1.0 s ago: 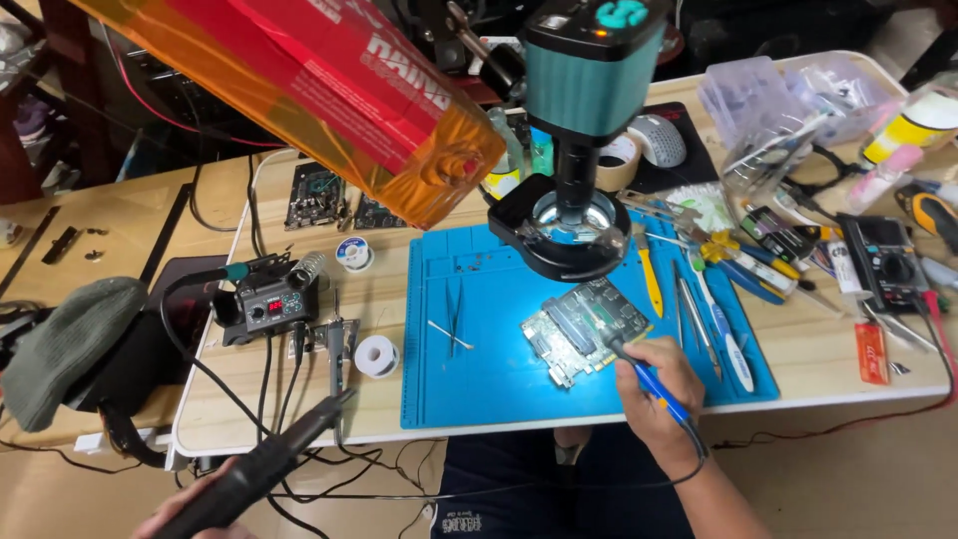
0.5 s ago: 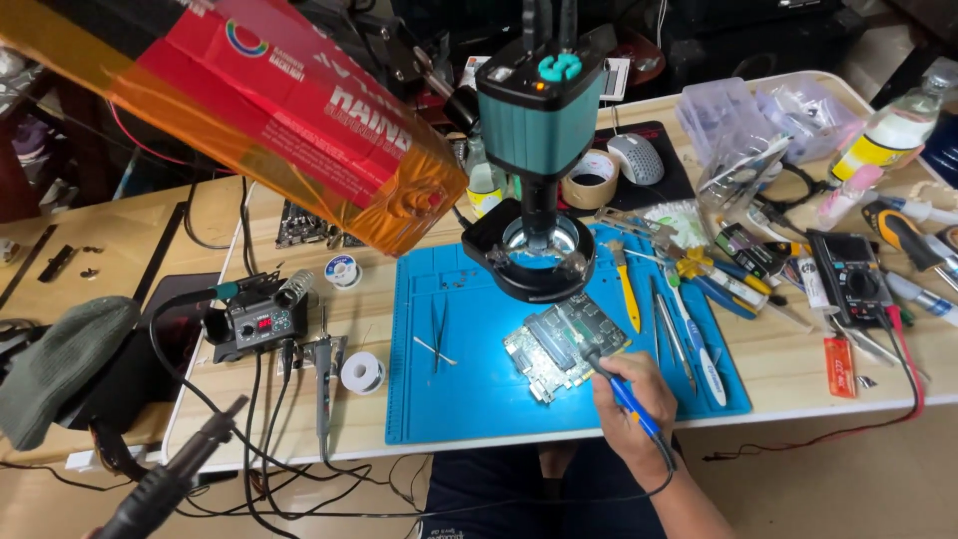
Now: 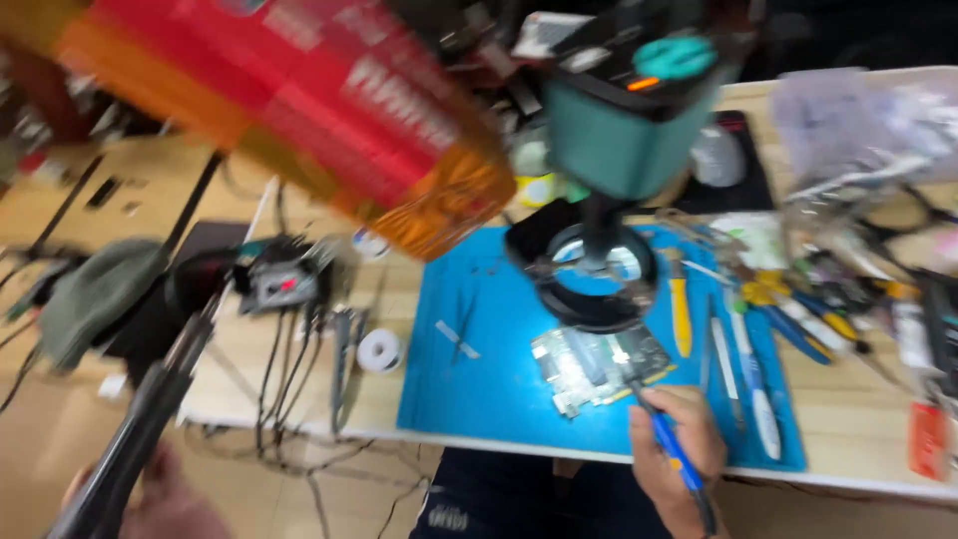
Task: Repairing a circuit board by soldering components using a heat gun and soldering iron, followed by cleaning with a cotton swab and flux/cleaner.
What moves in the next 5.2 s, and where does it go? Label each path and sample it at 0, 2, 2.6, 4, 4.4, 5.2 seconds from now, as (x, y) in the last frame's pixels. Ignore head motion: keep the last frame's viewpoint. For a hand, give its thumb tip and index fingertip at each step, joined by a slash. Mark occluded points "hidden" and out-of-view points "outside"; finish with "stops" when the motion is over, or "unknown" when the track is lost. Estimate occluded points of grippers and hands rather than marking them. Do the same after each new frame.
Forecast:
black heat gun: (138, 434) (153, 411) outside (209, 292) (210, 298) (235, 297)
blue-handled soldering iron: (665, 434) (630, 442) (367, 432) (279, 306) stops
left hand: outside/(68, 532) (89, 468)/(128, 442) (37, 447)/(12, 442) (187, 307)/(236, 302) (168, 340)/(251, 309) (249, 335)/(223, 301)
right hand: (636, 409)/(649, 394) (619, 452)/(619, 432) (340, 433)/(327, 403) (285, 289)/(286, 297) (325, 317)/(288, 276) outside/(587, 534)

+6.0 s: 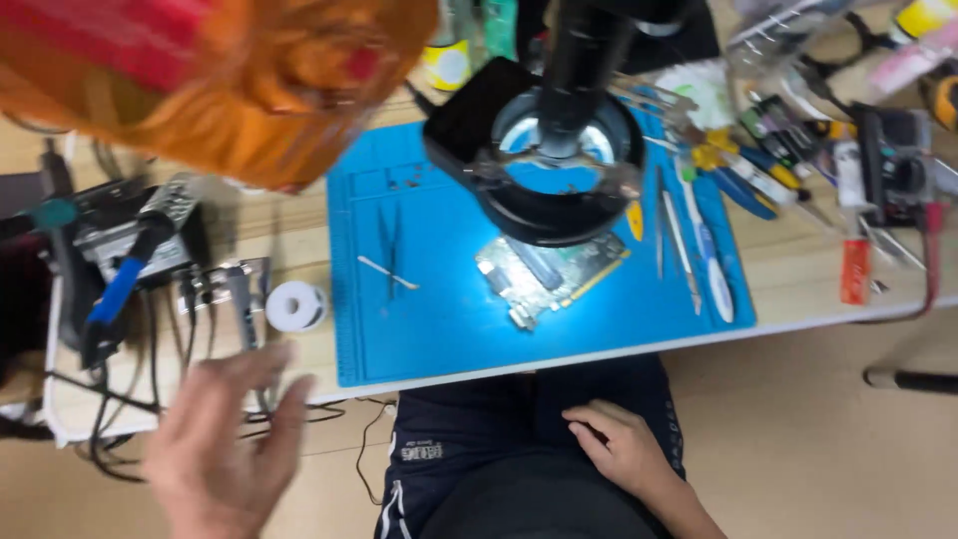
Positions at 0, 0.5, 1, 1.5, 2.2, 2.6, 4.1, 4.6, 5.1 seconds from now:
white cotton swab: (388, 273) (388, 273) (388, 273) (388, 273) (403, 306) (416, 334) hidden (576, 460) (588, 367)
clear bottle with yellow label: (446, 51) (446, 51) (446, 51) (446, 51) (446, 51) (446, 51) (381, 137) (403, 301) (463, 296)
left hand: (306, 375)/(283, 350) (424, 349)/(418, 327) (363, 296)/(371, 297) (330, 293)/(354, 276) (323, 305)/(362, 275) (396, 361)/(392, 327) (435, 131)/(398, 132) (433, 345)/(363, 277) (425, 353)/(420, 291)
right hand: (573, 425)/(563, 416) (691, 332)/(687, 316) (614, 343)/(612, 331) (546, 438)/(540, 429) (499, 499)/(493, 489) (502, 442)/(491, 428) unknown

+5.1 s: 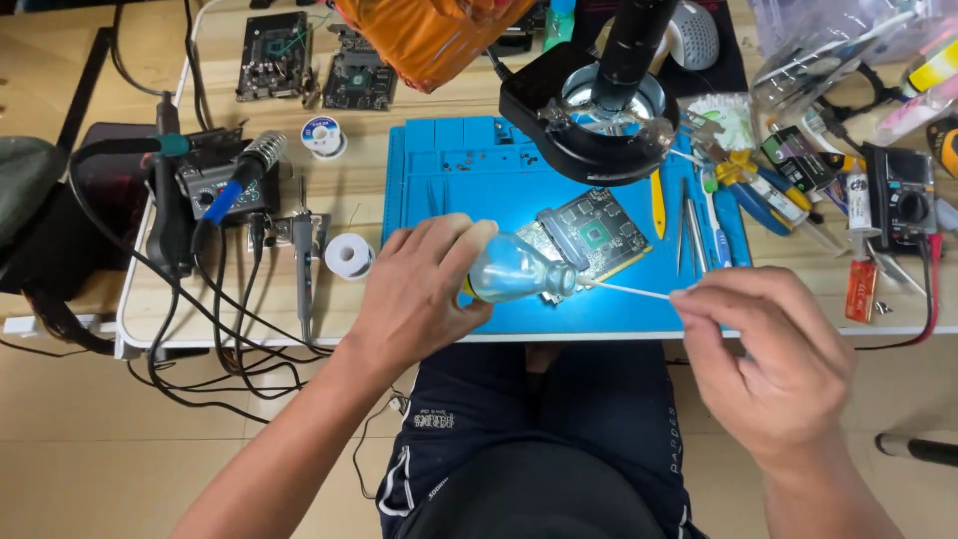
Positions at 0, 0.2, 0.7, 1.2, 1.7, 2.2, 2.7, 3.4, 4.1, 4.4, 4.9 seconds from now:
white cotton swab: (629, 290) (606, 291) (571, 282) (562, 281) (559, 280) (600, 258) (567, 245) (574, 253) (574, 255) (572, 256) (564, 247)
clear bottle with yellow label: (506, 269) (511, 270) (511, 264) (505, 265) (502, 268) (447, 237) (480, 255) (484, 270) stops
left hand: (477, 296)/(489, 230) (471, 289)/(496, 235) (463, 282)/(502, 226) (455, 268)/(492, 234) (451, 278)/(485, 235) (467, 268)/(429, 202) (507, 271)/(462, 213) (515, 286)/(467, 228) stops
right hand: (696, 294)/(679, 297) (648, 291)/(629, 292) (596, 280)/(615, 275) (587, 281)/(607, 281) (582, 280)/(601, 276) (647, 265)/(628, 262) (587, 251)/(578, 248) (585, 252)/(592, 269) (588, 249)/(596, 273) (588, 251)/(596, 273) (573, 250)/(587, 269)

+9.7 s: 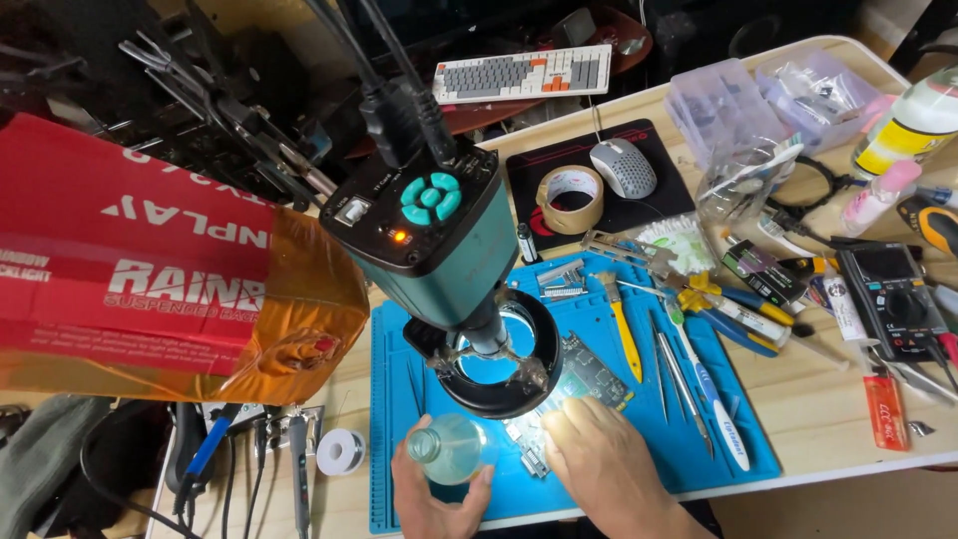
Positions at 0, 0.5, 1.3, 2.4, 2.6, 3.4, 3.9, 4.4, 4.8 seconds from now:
white cotton swab: hidden hidden hidden (572, 475) (578, 472) (621, 446) (622, 446) (615, 446) (598, 448)
clear bottle with yellow label: (449, 451) (451, 451) (450, 454) (445, 479) stops
left hand: (490, 467)/(422, 420) (491, 466)/(424, 421) (491, 470)/(424, 423) (482, 491)/(419, 444) (480, 494)/(418, 448) (482, 497)/(429, 441) (485, 494)/(430, 435) stops
right hand: (552, 433)/(558, 446) (550, 431)/(555, 442) (548, 440)/(552, 453) (589, 486)/(587, 475) (601, 484)/(599, 476) (642, 457)/(641, 447) (638, 467)/(639, 444) (630, 467)/(631, 449) (614, 455)/(617, 451)

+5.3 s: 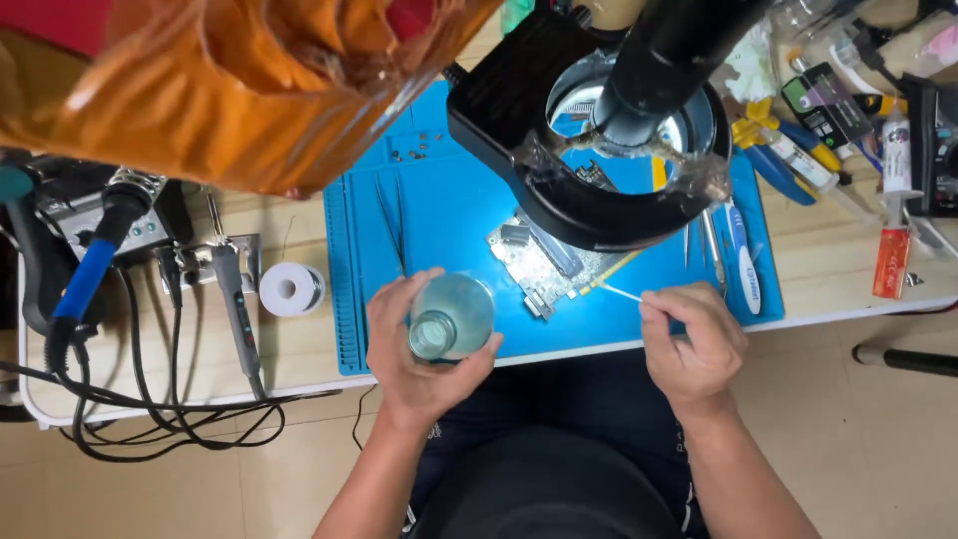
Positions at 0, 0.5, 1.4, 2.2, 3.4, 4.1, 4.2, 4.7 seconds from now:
white cotton swab: (623, 293) (541, 210) (492, 147) (660, 301) (571, 316) (556, 305) (552, 303) (617, 255)
clear bottle with yellow label: (449, 317) (443, 319) (444, 317) (440, 270) (484, 281) (481, 278) (479, 274) (430, 214)
small dark metal piece: (515, 234) (515, 234) (505, 198) stops
left hand: (493, 331)/(421, 276) (490, 335)/(412, 280) (489, 336)/(412, 280) (447, 291)/(414, 236) (425, 296)/(462, 246) (423, 287)/(456, 242) (430, 288)/(459, 236) (464, 253)/(406, 175)
right hand: (646, 293)/(642, 294) (569, 210)/(568, 233) (523, 186)/(523, 180) (719, 300)/(710, 287) (596, 312)/(609, 318) (578, 296)/(600, 314) (577, 291)/(598, 310) (675, 264)/(665, 247)

